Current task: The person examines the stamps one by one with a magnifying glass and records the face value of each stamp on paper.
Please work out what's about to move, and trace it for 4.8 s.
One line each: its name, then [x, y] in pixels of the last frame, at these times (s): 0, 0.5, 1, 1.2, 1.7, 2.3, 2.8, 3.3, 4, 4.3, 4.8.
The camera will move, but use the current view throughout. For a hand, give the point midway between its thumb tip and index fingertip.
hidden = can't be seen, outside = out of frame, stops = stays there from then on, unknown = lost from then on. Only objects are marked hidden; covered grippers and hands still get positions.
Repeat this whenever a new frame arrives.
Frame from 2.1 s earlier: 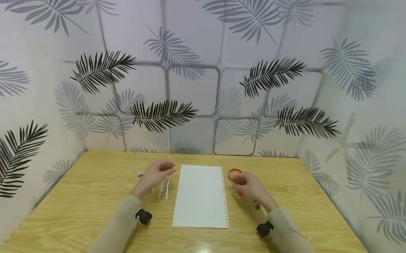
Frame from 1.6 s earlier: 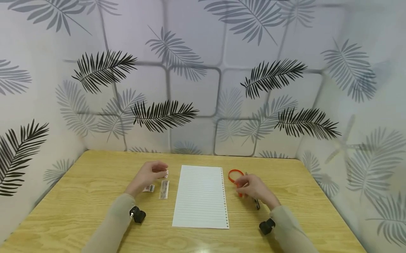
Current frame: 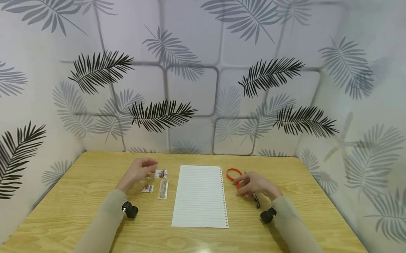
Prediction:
orange magnifying glass: [236, 177] [229, 175] [216, 174] [209, 174] [200, 173] [193, 174] [188, 174] [181, 174] [175, 171] [175, 169] [173, 172]
left hand: [162, 161] [161, 165] [165, 166] [164, 166] [165, 168] stops
right hand: [233, 183] [229, 180] [219, 180] [214, 180] [207, 179] [201, 179] [199, 179] [192, 177] [187, 173] stops

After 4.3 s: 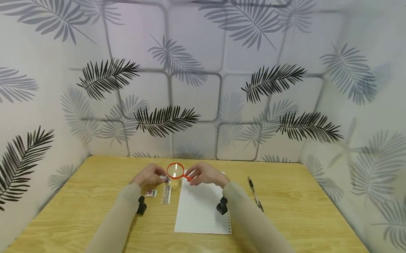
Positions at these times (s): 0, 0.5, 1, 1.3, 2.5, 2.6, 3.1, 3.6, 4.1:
orange magnifying glass: [178, 172] [177, 175] [175, 178] [175, 176] [175, 178] [175, 178] [175, 179] [179, 177] [187, 175]

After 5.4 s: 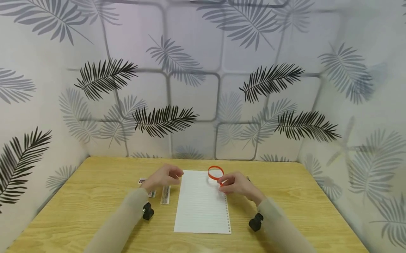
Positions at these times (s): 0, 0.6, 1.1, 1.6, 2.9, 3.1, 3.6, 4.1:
orange magnifying glass: [217, 175] [227, 178] [230, 181] [231, 182] [231, 186] stops
black pen: [249, 179] [249, 179] [249, 179] [249, 179] [249, 179] [249, 179] [249, 179] [248, 197]
left hand: [184, 173] [190, 183] stops
right hand: [219, 182] [228, 185] [231, 188] [232, 189] [237, 182] [240, 181] [246, 182] [246, 183]

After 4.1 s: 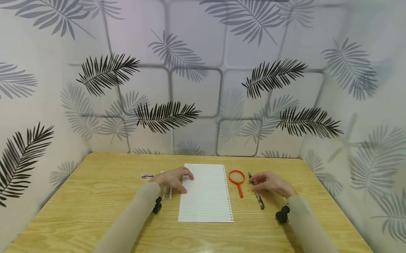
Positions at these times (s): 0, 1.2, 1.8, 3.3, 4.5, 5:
black pen: [256, 190] [252, 184] [240, 184] [230, 168] [211, 169] [205, 172]
right hand: [248, 180] [245, 176] [233, 173] [217, 164] [199, 172] [195, 175]

